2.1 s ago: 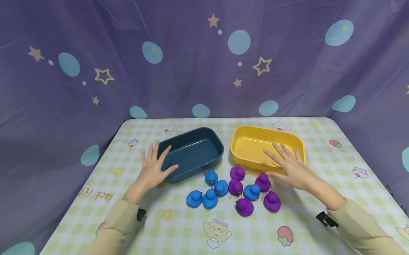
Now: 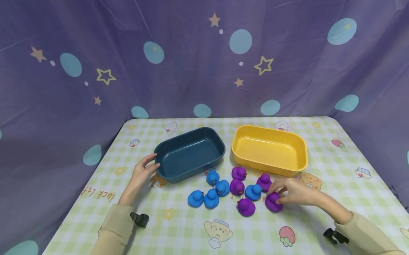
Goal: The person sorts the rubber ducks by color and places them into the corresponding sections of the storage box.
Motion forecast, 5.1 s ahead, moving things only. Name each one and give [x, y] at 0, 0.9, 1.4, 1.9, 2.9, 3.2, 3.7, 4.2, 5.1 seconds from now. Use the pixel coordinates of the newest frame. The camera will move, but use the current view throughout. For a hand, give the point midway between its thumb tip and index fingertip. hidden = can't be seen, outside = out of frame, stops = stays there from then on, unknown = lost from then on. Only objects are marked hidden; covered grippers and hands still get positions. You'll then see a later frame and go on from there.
purple rubber duck: [273, 203] [272, 198] [265, 188] [256, 179] [227, 158] [218, 153] [212, 148] [207, 146] [203, 146]
right hand: [267, 199] [267, 195] [259, 186] [249, 177] [220, 155] [212, 149] [205, 144] [201, 143] [197, 143]

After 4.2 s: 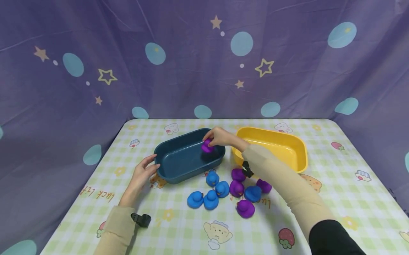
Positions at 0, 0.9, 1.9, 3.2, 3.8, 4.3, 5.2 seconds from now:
right hand: [201, 143] [197, 144] [197, 143] [214, 153] [232, 164] [249, 174] [259, 182]

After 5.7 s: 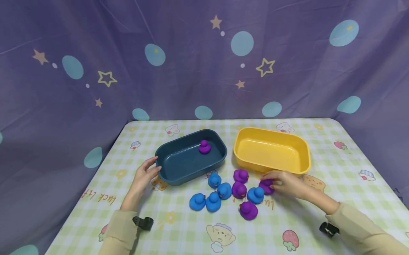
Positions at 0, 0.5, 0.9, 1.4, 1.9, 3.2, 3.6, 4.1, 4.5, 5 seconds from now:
purple rubber duck: [267, 186] [269, 187] [271, 186] [266, 181] [257, 175] [231, 158] [221, 152] [215, 152] [213, 154] [212, 155]
right hand: [262, 183] [264, 183] [266, 183] [261, 178] [252, 171] [226, 155] [215, 150] [208, 150] [207, 152] [206, 152]

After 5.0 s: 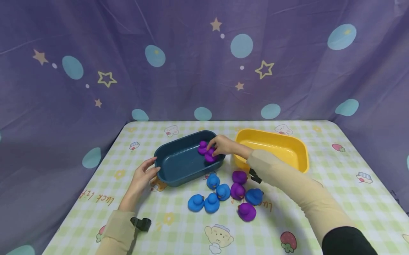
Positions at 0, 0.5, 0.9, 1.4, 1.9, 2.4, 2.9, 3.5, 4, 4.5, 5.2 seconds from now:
right hand: [205, 153] [205, 155] [205, 157] [204, 157] [204, 151] [210, 154] [220, 165] [234, 176] [235, 178] stops

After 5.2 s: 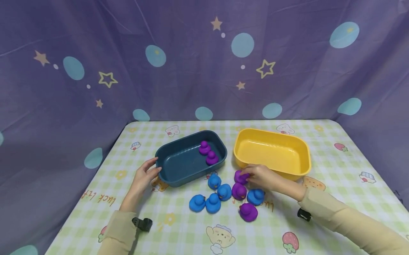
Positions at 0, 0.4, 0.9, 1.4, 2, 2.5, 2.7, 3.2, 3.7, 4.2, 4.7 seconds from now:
purple rubber duck: [242, 177] [240, 176] [239, 175] [236, 170] [229, 161] [218, 154] [216, 152] [207, 151] [202, 151] [196, 153] [193, 154]
right hand: [238, 178] [238, 177] [237, 176] [234, 171] [227, 161] [216, 153] [212, 152] [204, 150] [197, 150] [192, 151] [188, 152]

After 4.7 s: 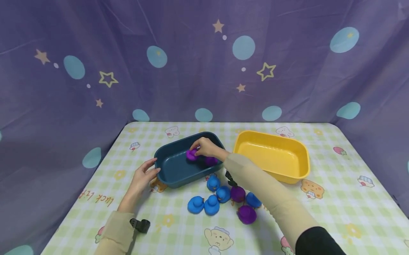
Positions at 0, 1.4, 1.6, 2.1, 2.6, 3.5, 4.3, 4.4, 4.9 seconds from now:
right hand: [188, 153] [189, 152] [190, 151] [194, 152] [198, 157] [212, 167] [225, 182] [227, 185] [231, 194]

